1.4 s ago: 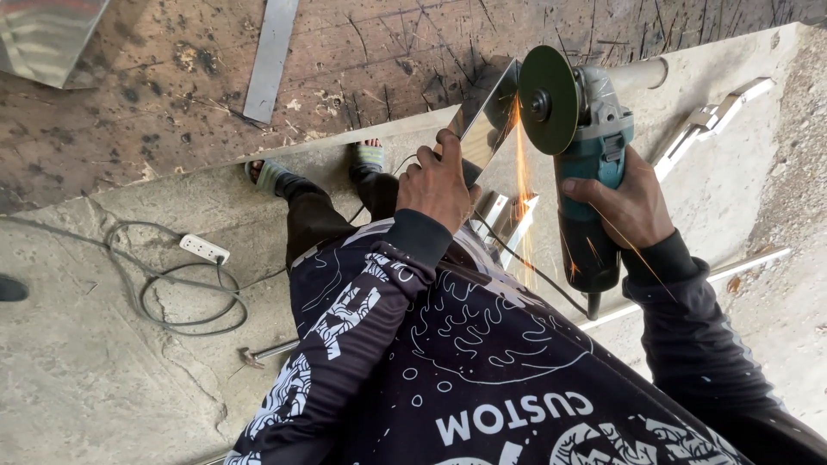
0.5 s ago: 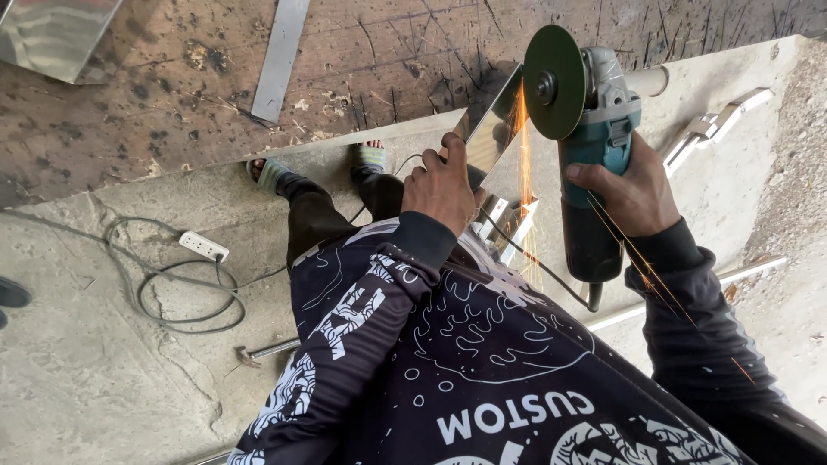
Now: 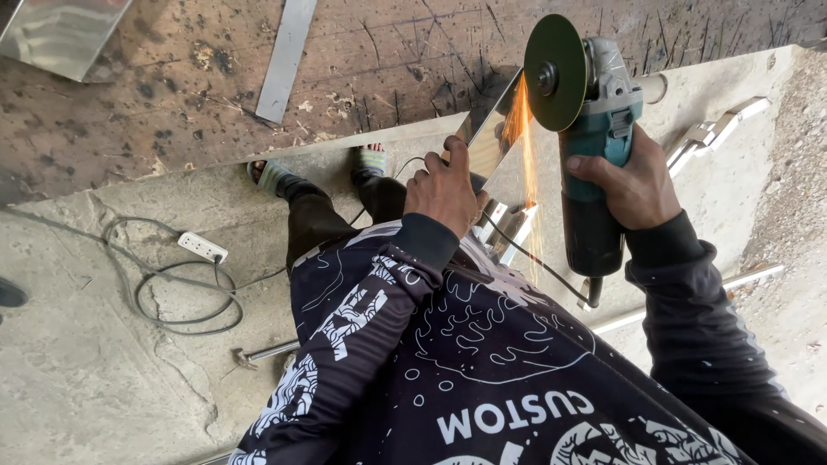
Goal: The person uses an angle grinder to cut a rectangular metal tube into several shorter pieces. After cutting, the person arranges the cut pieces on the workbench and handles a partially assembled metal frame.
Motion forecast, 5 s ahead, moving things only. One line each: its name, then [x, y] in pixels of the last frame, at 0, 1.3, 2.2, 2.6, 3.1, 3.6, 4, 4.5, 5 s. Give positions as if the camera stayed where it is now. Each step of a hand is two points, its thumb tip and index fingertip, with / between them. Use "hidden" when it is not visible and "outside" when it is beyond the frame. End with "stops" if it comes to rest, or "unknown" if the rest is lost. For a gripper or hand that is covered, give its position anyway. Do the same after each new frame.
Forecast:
teal angle grinder: [594, 145] [592, 178] [597, 167] [588, 168] [590, 138] [588, 112] [588, 140] [587, 132] [588, 121]
short mitred steel tube: [488, 133] [486, 130] [477, 102] stops
left hand: [483, 195]/[451, 144] [485, 193]/[452, 145] [474, 172]/[438, 119] [476, 172]/[438, 123] [477, 170]/[439, 126] [479, 169]/[441, 128] stops
right hand: [554, 158]/[584, 142] [552, 194]/[581, 173] [563, 183]/[587, 160] [547, 187]/[578, 165] [547, 162]/[579, 142] [547, 141]/[577, 117] [548, 164]/[576, 146] [545, 157]/[571, 139] [554, 143]/[579, 125]

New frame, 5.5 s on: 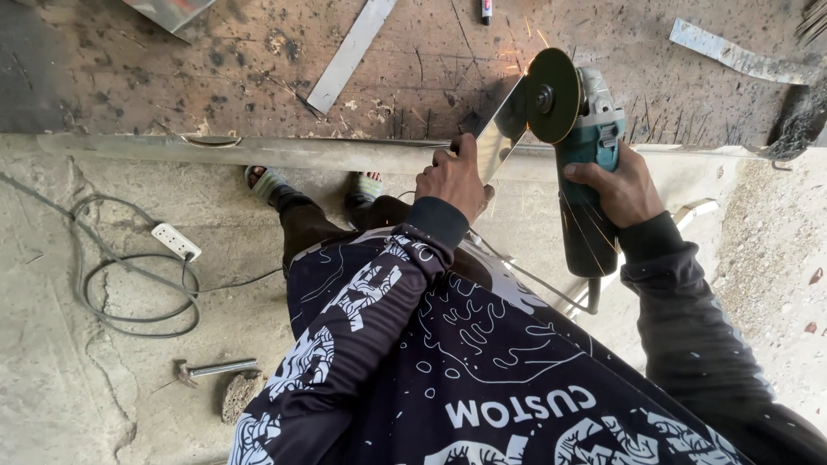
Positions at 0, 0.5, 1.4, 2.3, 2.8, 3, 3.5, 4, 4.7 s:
teal angle grinder: [587, 155] [582, 157] [575, 218] [558, 236] [544, 207] [542, 203] [549, 192] [548, 197] [557, 232]
short mitred steel tube: [494, 132] [494, 131] [464, 116] [431, 83] [431, 111] [432, 117] [434, 123] [431, 123] [435, 135]
left hand: [490, 189]/[461, 150] [491, 187]/[461, 150] [468, 152]/[405, 75] [401, 112]/[426, 51] [469, 118]/[452, 101] [475, 117]/[455, 99] [477, 123]/[458, 107] [474, 114]/[452, 105] [409, 158]/[426, 106]
right hand: [550, 171]/[572, 158] [548, 170]/[568, 163] [598, 212]/[561, 209] [547, 245]/[549, 229] [532, 220]/[535, 202] [528, 217]/[533, 198] [536, 203]/[540, 189] [530, 210]/[538, 190] [543, 247]/[552, 228]

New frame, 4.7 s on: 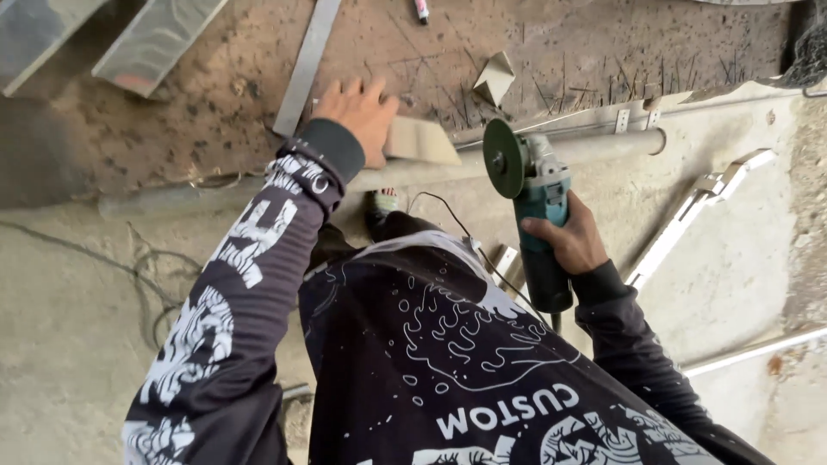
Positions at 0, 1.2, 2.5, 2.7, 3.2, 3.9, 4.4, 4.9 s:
teal angle grinder: [539, 207] [522, 232] [502, 205] [511, 221] [503, 198] [494, 144] [487, 230] [496, 195]
short mitred steel tube: [401, 136] [395, 121] [388, 123] [391, 99] [384, 129] [387, 148] [380, 109] [379, 170]
left hand: [379, 162]/[387, 111] [386, 143]/[404, 89] [375, 154]/[372, 96] [387, 147]/[370, 105] [366, 175]/[358, 121] [360, 190]/[358, 137] [353, 152]/[344, 103] [368, 163]/[370, 143]
right hand: [526, 224]/[536, 204] [511, 256]/[523, 224] [489, 238]/[518, 187] [496, 255]/[530, 203] [478, 234]/[526, 179] [472, 187]/[515, 137] [470, 268]/[505, 212] [484, 234]/[523, 174]

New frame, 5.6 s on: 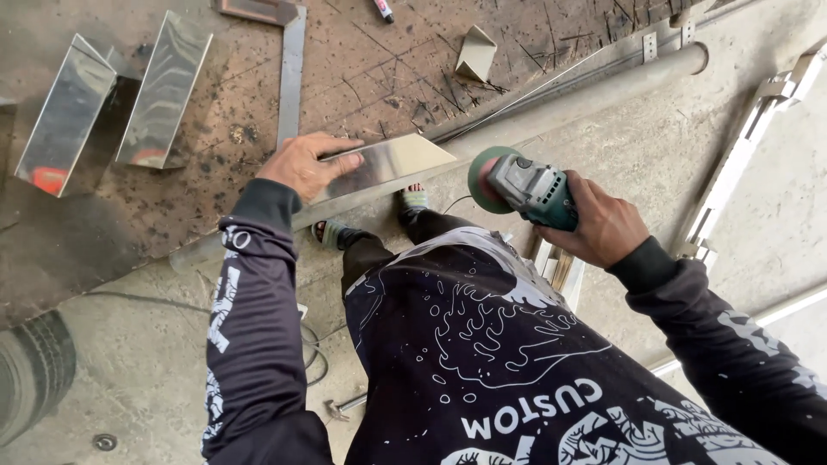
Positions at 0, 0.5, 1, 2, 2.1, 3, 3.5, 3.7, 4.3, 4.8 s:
teal angle grinder: [540, 196] [553, 194] [511, 148] [588, 256] [584, 270] [596, 280] [595, 296] [583, 296] [595, 281] [590, 283]
short mitred steel tube: [381, 164] [362, 129] [355, 122] [349, 68] [343, 34] outside outside outside stops
white and pink marker pen: [382, 9] [382, 9] [382, 9] [382, 9] outside [365, 79] stops
left hand: [359, 156]/[359, 145] [366, 156]/[361, 97] [371, 153]/[360, 92] [337, 71]/[333, 51] [338, 61]/outside outside outside outside outside outside
right hand: [538, 234]/[564, 176] [540, 223]/[566, 174] [486, 188]/[523, 129] [597, 241]/[587, 246] [594, 254]/[582, 268] [605, 268]/[591, 290] [603, 285]/[582, 308] [594, 280]/[578, 303] [601, 270]/[586, 290] [596, 271]/[580, 295]

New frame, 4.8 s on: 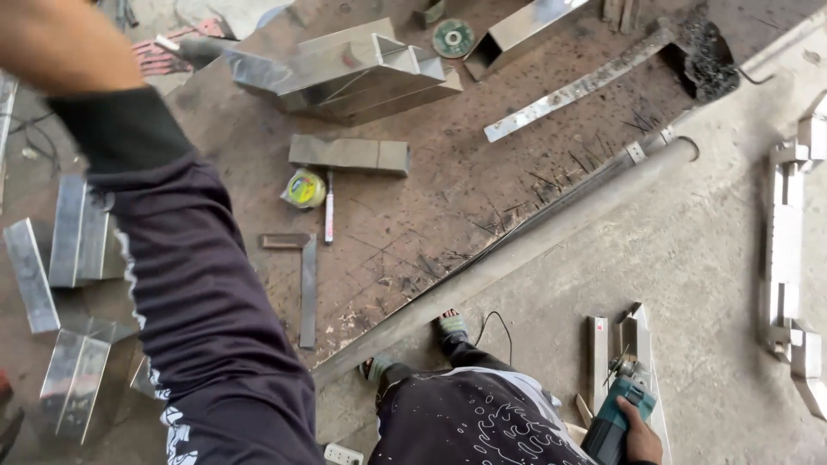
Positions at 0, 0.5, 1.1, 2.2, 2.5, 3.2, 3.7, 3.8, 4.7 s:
teal angle grinder: [620, 411] [619, 399] [610, 405] [433, 267] [435, 272] [429, 259] [428, 264] stops
square-ended steel tube with marked line: [349, 155] [349, 159] [395, 200] stops
left hand: [238, 17]/outside [347, 156]/[354, 136] [387, 206]/[396, 173] [278, 395]/[273, 388] [278, 346]/[268, 344] stops
right hand: [620, 398]/[617, 425] [619, 390]/[622, 412] [606, 398]/[613, 411] [445, 283]/[436, 237] [444, 285]/[431, 244] [438, 277]/[428, 228] [433, 275]/[429, 234] [433, 277]/[428, 235] [436, 284]/[428, 235]

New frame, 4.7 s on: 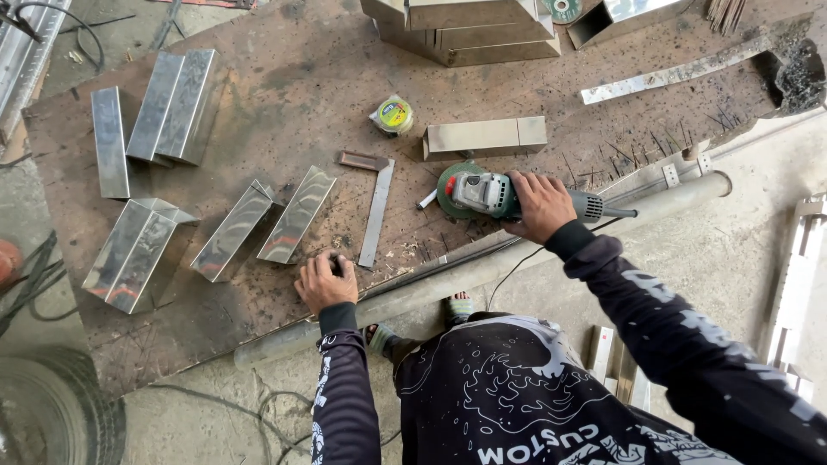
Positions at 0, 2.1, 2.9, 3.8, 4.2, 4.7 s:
longer steel tube with angled ends: [468, 10] [468, 10] outside [564, 6] outside outside
left hand: [341, 259]/[333, 256] [338, 256]/[335, 250] outside [562, 39]/outside outside outside

